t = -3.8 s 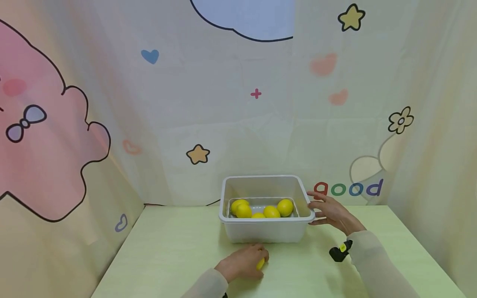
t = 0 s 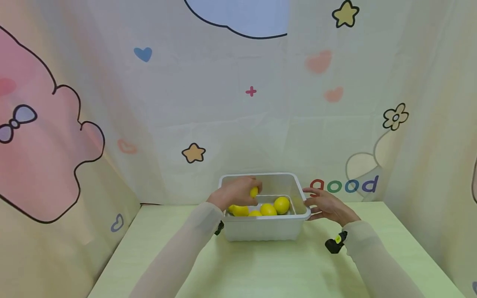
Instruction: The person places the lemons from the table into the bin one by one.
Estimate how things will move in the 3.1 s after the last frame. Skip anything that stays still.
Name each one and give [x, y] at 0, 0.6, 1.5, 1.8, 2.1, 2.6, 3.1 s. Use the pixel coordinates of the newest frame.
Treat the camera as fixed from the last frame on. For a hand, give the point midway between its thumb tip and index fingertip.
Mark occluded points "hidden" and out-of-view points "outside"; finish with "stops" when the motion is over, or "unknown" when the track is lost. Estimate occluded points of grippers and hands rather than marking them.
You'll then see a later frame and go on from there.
yellow lemon: [252, 191] [253, 189] [250, 197] [256, 207] [265, 212] hidden hidden

